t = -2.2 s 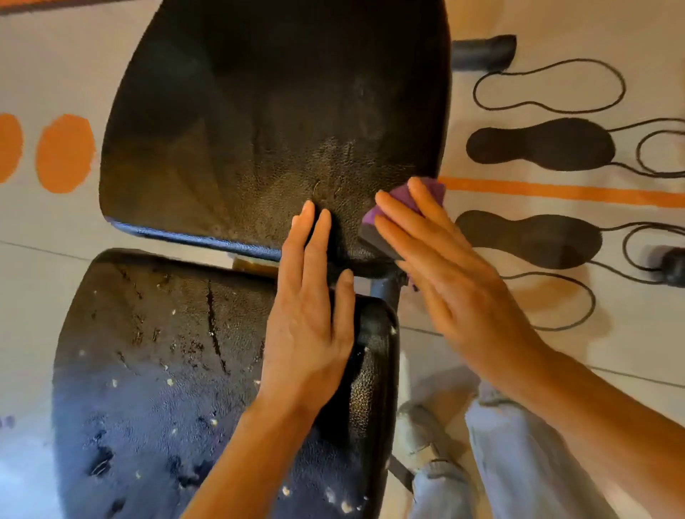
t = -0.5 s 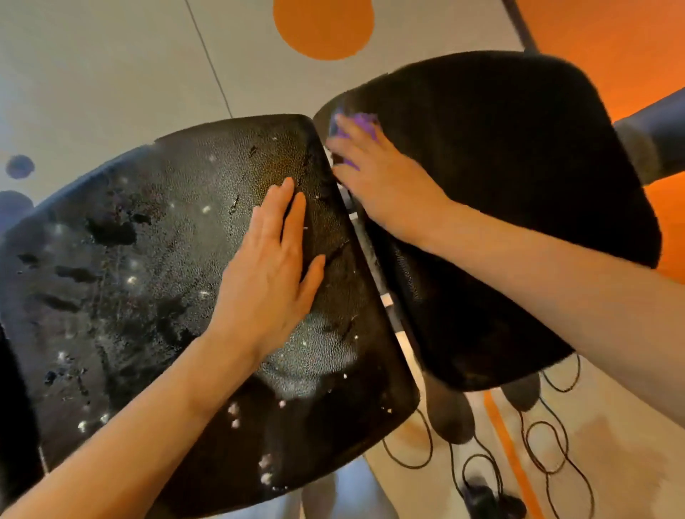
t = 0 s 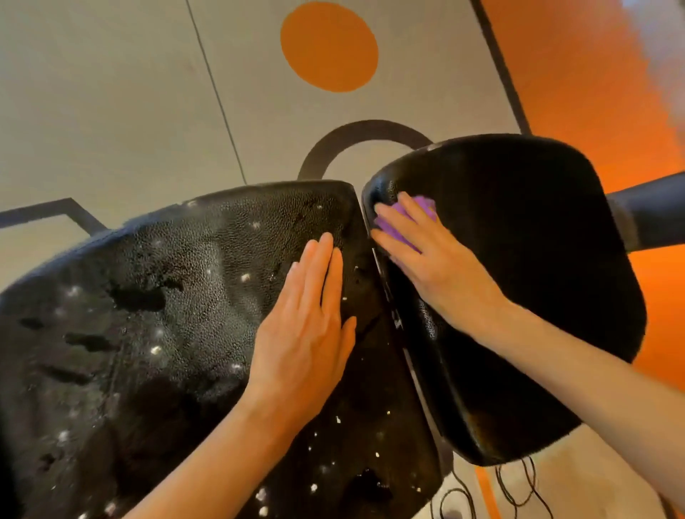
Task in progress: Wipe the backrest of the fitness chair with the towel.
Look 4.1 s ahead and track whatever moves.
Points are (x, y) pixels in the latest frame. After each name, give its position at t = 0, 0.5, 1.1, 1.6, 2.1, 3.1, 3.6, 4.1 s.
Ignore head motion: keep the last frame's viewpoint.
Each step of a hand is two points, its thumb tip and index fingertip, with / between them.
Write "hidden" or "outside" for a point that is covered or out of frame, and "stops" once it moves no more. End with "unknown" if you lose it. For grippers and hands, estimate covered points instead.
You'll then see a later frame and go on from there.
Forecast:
purple and dark gray towel: (402, 219) (401, 209) (434, 112) (412, 140) (409, 154) (442, 130) (464, 132) (508, 121)
left hand: (348, 317)/(326, 252) (344, 327)/(325, 256) (397, 191)/(364, 155) (391, 189)/(365, 185) (389, 196)/(356, 201) (402, 136)/(392, 175) (398, 141)/(394, 170) (403, 135)/(395, 164)
right hand: (409, 264)/(382, 230) (393, 249)/(369, 215) (431, 119)/(410, 98) (397, 154)/(380, 155) (407, 168)/(385, 157) (426, 138)/(411, 141) (461, 140)/(438, 136) (509, 110)/(488, 128)

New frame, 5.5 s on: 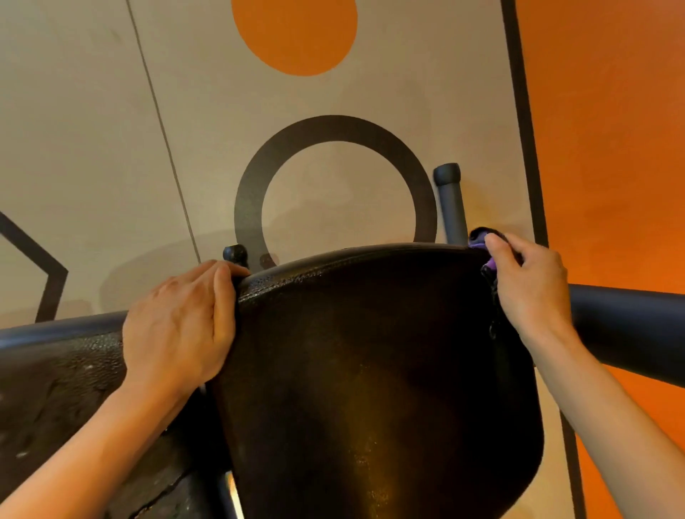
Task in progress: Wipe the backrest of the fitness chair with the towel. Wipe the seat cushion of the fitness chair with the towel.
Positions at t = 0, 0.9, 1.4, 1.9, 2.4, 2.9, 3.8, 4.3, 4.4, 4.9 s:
purple and dark gray towel: (489, 248) (95, 392) outside (162, 376) outside outside outside outside outside outside
left hand: (231, 266)/(247, 276) (24, 500)/(30, 418) outside/(18, 448) outside/(18, 446) outside/(18, 448) outside/(7, 465) outside outside outside outside
right hand: (492, 232)/(473, 244) (79, 397)/(106, 345) outside/(214, 480) (151, 371)/(168, 354) outside outside outside outside outside outside

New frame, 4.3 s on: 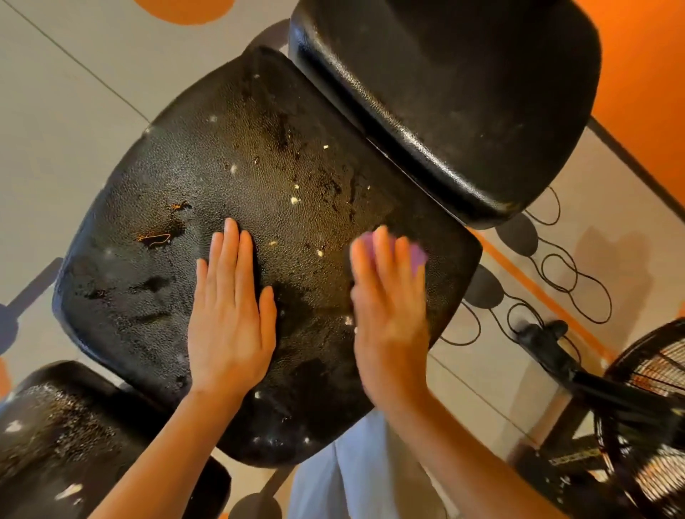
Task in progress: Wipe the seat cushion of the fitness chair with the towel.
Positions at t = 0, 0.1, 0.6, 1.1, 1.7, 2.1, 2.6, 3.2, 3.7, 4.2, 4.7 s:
purple and dark gray towel: (387, 258) (381, 260) (400, 194) (332, 234) (302, 178) (292, 191) (269, 66) (207, 118) (224, 134) (299, 207) (273, 196)
left hand: (267, 281)/(240, 228) (267, 281)/(240, 228) (269, 282)/(242, 229) (208, 246)/(169, 193) (205, 248)/(168, 198) (207, 250)/(169, 195) (206, 251)/(172, 193) (208, 250)/(170, 198) (205, 247)/(170, 197) (183, 306)/(130, 264) (178, 307)/(130, 266)
right hand: (366, 286)/(369, 240) (362, 290)/(360, 244) (370, 208)/(390, 171) (314, 272)/(309, 222) (270, 214)/(276, 158) (283, 231)/(267, 178) (256, 80)/(256, 30) (210, 147)/(175, 97) (229, 178)/(200, 117) (297, 245)/(267, 202) (272, 229)/(240, 187)

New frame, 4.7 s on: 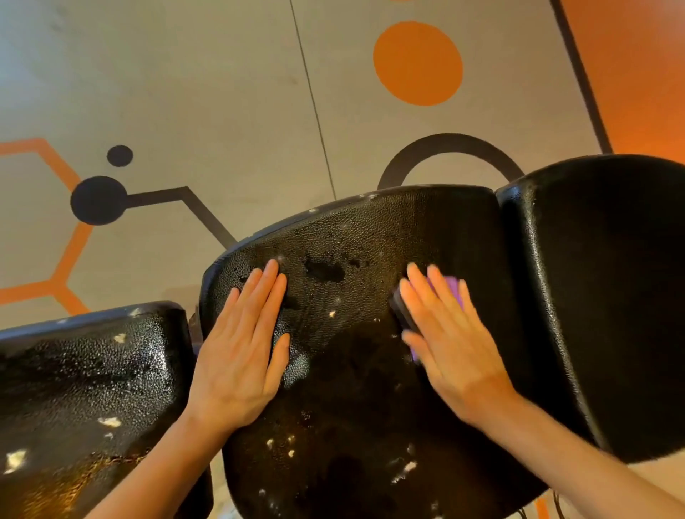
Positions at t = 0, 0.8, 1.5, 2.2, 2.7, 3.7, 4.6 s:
purple and dark gray towel: (425, 304) (382, 322) (340, 308) (286, 255) (348, 265) (354, 343) (364, 469)
left hand: (289, 332)/(280, 274) (287, 332)/(279, 276) (257, 339)/(247, 279) (256, 339)/(243, 281) (252, 341)/(244, 282) (253, 404)/(248, 341) (263, 449)/(273, 384)
right hand: (405, 327)/(403, 277) (363, 352)/(358, 303) (322, 341)/(320, 290) (266, 288)/(257, 239) (332, 284)/(335, 237) (326, 363)/(345, 316) (327, 489)/(353, 434)

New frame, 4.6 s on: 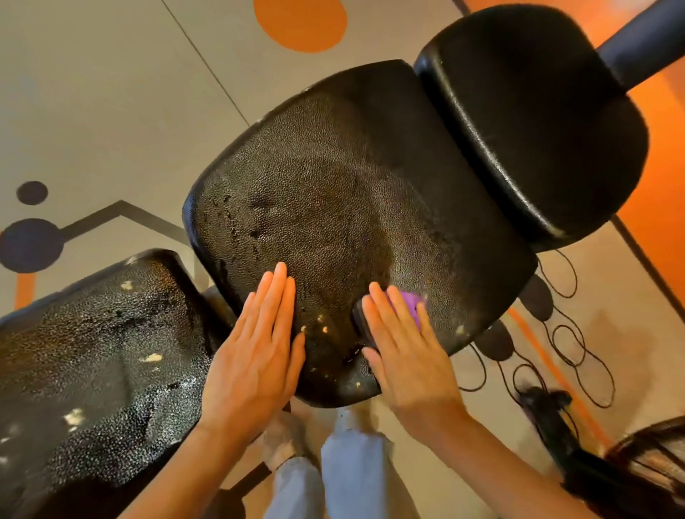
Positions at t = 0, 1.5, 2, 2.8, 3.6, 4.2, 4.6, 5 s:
purple and dark gray towel: (390, 316) (413, 310) (377, 343) (332, 342) (309, 320) (254, 277) (207, 231) (194, 185)
left hand: (300, 335)/(286, 280) (306, 334)/(288, 278) (306, 333)/(289, 275) (246, 347)/(233, 287) (205, 345)/(185, 287) (203, 344)/(184, 287) (156, 322)/(116, 261) (157, 324)/(116, 263)
right hand: (366, 345)/(370, 295) (385, 332)/(395, 284) (360, 380)/(358, 329) (306, 376)/(310, 325) (295, 355)/(281, 310) (255, 320)/(232, 279) (216, 272)/(187, 233) (186, 220)/(174, 181)

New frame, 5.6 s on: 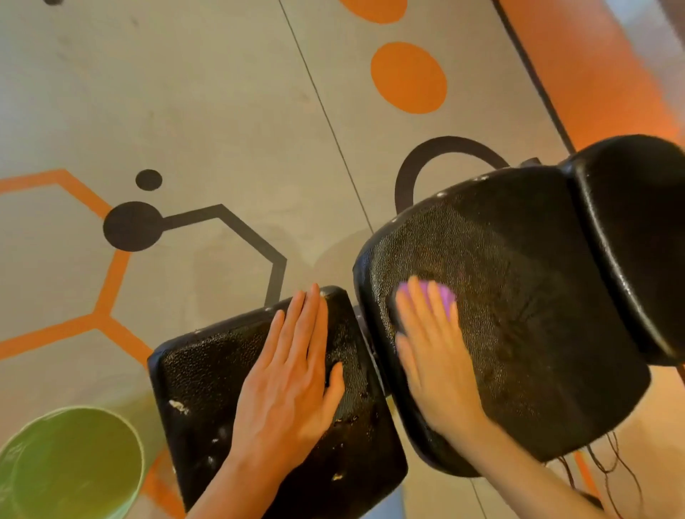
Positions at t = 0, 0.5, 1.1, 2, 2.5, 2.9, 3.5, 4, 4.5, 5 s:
purple and dark gray towel: (423, 302) (384, 230) (423, 203) (409, 200) (436, 196) (452, 190) (501, 157) (477, 167) (452, 179) (524, 167)
left hand: (336, 365)/(315, 300) (364, 300)/(340, 264) (367, 294)/(349, 263) (376, 215)/(386, 235) (377, 217)/(385, 231) (385, 207)/(387, 217) (422, 177)/(420, 205) (420, 178)/(420, 201) (420, 176)/(421, 202) (426, 169)/(419, 174)
right hand: (403, 333)/(405, 291) (378, 264)/(361, 233) (413, 202)/(408, 208) (396, 211)/(388, 217) (436, 204)/(422, 198) (448, 201)/(435, 187) (484, 157)/(469, 174) (486, 156)/(472, 177) (453, 170)/(443, 186) (534, 153)/(512, 160)

